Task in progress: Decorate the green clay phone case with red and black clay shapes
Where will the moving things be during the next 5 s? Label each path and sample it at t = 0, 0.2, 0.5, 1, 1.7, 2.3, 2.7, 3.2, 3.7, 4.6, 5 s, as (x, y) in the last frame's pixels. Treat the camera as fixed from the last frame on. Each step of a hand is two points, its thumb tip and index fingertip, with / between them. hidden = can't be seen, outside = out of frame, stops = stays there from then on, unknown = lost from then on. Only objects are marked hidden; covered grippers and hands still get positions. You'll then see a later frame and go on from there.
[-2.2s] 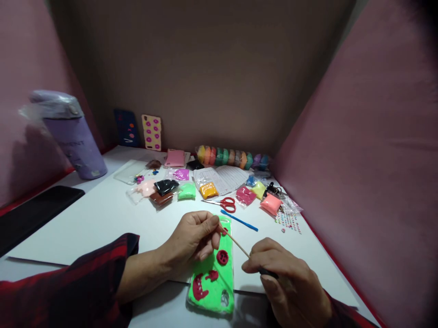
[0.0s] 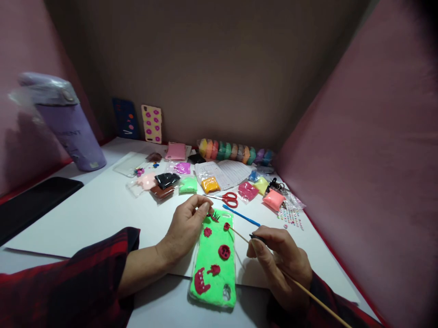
long wooden skewer: (247, 241) (247, 241) (247, 241) (247, 241) (248, 241) (250, 249) (251, 251) (253, 250) (256, 251) (259, 257) (258, 257)
small black clay piece: (253, 236) (253, 236) (251, 236) (253, 235) (254, 235) (252, 263) (253, 264) (259, 262) (273, 262) (283, 276) (283, 278)
left hand: (211, 203)/(213, 208) (211, 203)/(212, 208) (211, 205)/(213, 209) (211, 205)/(212, 208) (211, 206)/(213, 208) (244, 265)/(251, 271) (238, 258)/(244, 271) (236, 245)/(233, 255) (223, 217)/(219, 228) (227, 219)/(223, 228) (230, 217)/(225, 230)
right hand: (256, 242)/(253, 239) (257, 242)/(253, 239) (255, 241)/(252, 240) (254, 241)/(252, 238) (257, 243)/(254, 239) (257, 266)/(250, 262) (256, 263)/(249, 263) (259, 261)/(252, 267) (270, 263)/(258, 260) (281, 277)/(263, 282) (282, 281)/(263, 281)

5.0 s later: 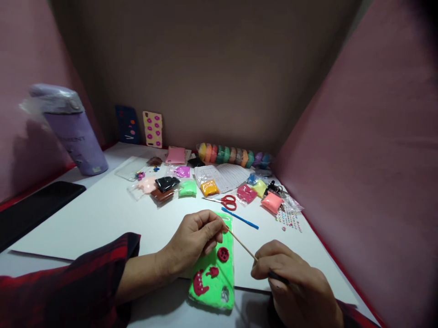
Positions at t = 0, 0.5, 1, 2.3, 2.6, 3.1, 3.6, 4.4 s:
long wooden skewer: (253, 256) (253, 256) (253, 257) (242, 254) stops
small black clay piece: (276, 276) (276, 277) (275, 277) (250, 240) (250, 239) stops
left hand: (227, 219)/(223, 232) (227, 219)/(222, 233) (228, 219)/(221, 233) (214, 213)/(216, 218) stops
right hand: (274, 278)/(257, 280) (273, 281)/(257, 284) (271, 279)/(256, 282) (253, 244)/(249, 242) (252, 243)/(250, 241) (251, 243)/(249, 241) (252, 242)/(250, 240) (252, 240)/(250, 239)

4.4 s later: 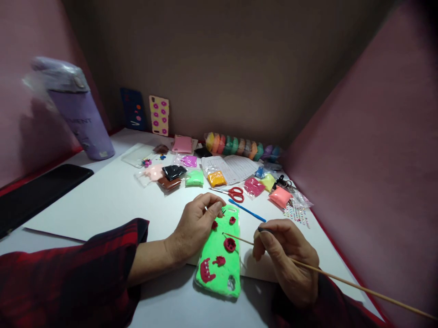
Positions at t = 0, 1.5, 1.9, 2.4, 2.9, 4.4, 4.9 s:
long wooden skewer: (253, 244) (256, 236) (257, 235) (256, 236) (259, 235) (253, 238) (258, 242)
small black clay piece: (262, 229) (265, 227) (266, 226) (264, 227) (270, 226) (252, 249) (251, 251)
left hand: (224, 203)/(224, 209) (224, 203)/(225, 209) (223, 202)/(225, 208) (224, 202)/(225, 209) (224, 203)/(225, 209) (244, 244)/(247, 259) (242, 248)/(245, 259)
right hand: (264, 232)/(261, 231) (266, 231)/(264, 228) (267, 231)/(265, 228) (265, 231)/(263, 228) (269, 230)/(268, 228) (256, 255)/(247, 255) (258, 260)/(250, 251)

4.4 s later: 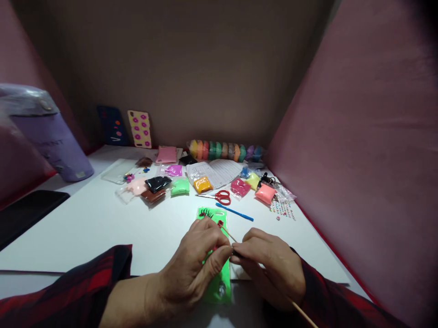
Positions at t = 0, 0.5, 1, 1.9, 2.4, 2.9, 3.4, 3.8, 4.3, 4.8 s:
long wooden skewer: (234, 240) (238, 243) (246, 239) (247, 244) (246, 246) (244, 245) (241, 244) (240, 245) (239, 245) (224, 245)
small black clay piece: (234, 251) (232, 254) (247, 251) (256, 250) (259, 253) (259, 253) (256, 257) (255, 257) (253, 256) (233, 247)
left hand: (226, 248)/(230, 262) (224, 252)/(227, 263) (210, 222)/(212, 241) (200, 203)/(201, 223) (206, 208)/(204, 220) (207, 210)/(206, 226) (210, 214)/(212, 227) (210, 216)/(212, 228) (205, 210)/(211, 220) (198, 204)/(201, 209)
right hand: (237, 257)/(230, 258) (240, 262)/(229, 254) (250, 257)/(241, 250) (255, 253)/(252, 245) (254, 255)/(251, 247) (255, 258)/(251, 250) (255, 261)/(244, 254) (255, 261)/(245, 255) (250, 258)/(244, 252) (233, 254)/(227, 250)

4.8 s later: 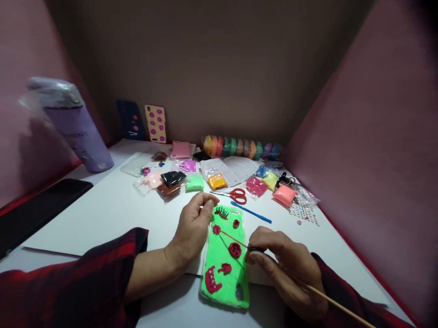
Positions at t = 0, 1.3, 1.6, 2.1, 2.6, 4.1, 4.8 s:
long wooden skewer: (245, 246) (245, 244) (243, 245) (243, 243) (253, 235) (251, 237) (269, 231)
small black clay piece: (255, 249) (255, 246) (253, 245) (253, 244) (256, 246) (254, 247) (292, 221)
left hand: (215, 200)/(218, 206) (216, 200)/(219, 206) (216, 200)/(219, 206) (217, 200)/(219, 207) (243, 242)/(251, 249) (242, 242)/(240, 249) (217, 202)/(217, 212)
right hand: (255, 256)/(249, 252) (255, 252)/(250, 248) (251, 252)/(246, 249) (251, 251)/(246, 249) (260, 252)/(253, 247) (257, 252)/(249, 250) (288, 230)/(290, 222)

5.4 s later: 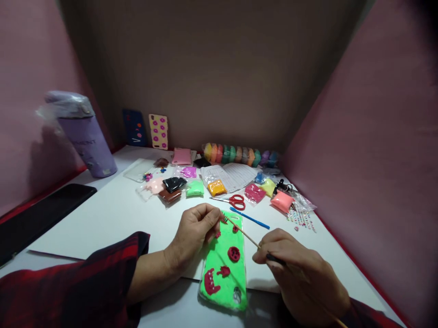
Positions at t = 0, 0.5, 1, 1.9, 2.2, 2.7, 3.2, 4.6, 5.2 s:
long wooden skewer: (257, 244) (255, 247) (255, 247) (246, 255) (242, 252) (239, 251) stops
small black clay piece: (273, 258) (270, 259) (269, 261) (254, 259) (251, 255) (248, 253) stops
left hand: (224, 208)/(221, 222) (226, 210)/(222, 226) (226, 211)/(222, 226) (211, 203)/(215, 208) (212, 204)/(216, 209) (212, 204)/(216, 210) (213, 204)/(217, 212) stops
right hand: (267, 261)/(261, 256) (265, 261)/(259, 257) (265, 261)/(258, 257) (253, 262)/(247, 258) (250, 259)/(243, 255) (246, 258)/(240, 256) (248, 257)/(242, 254) (245, 256)/(239, 255) (244, 255)/(240, 254)

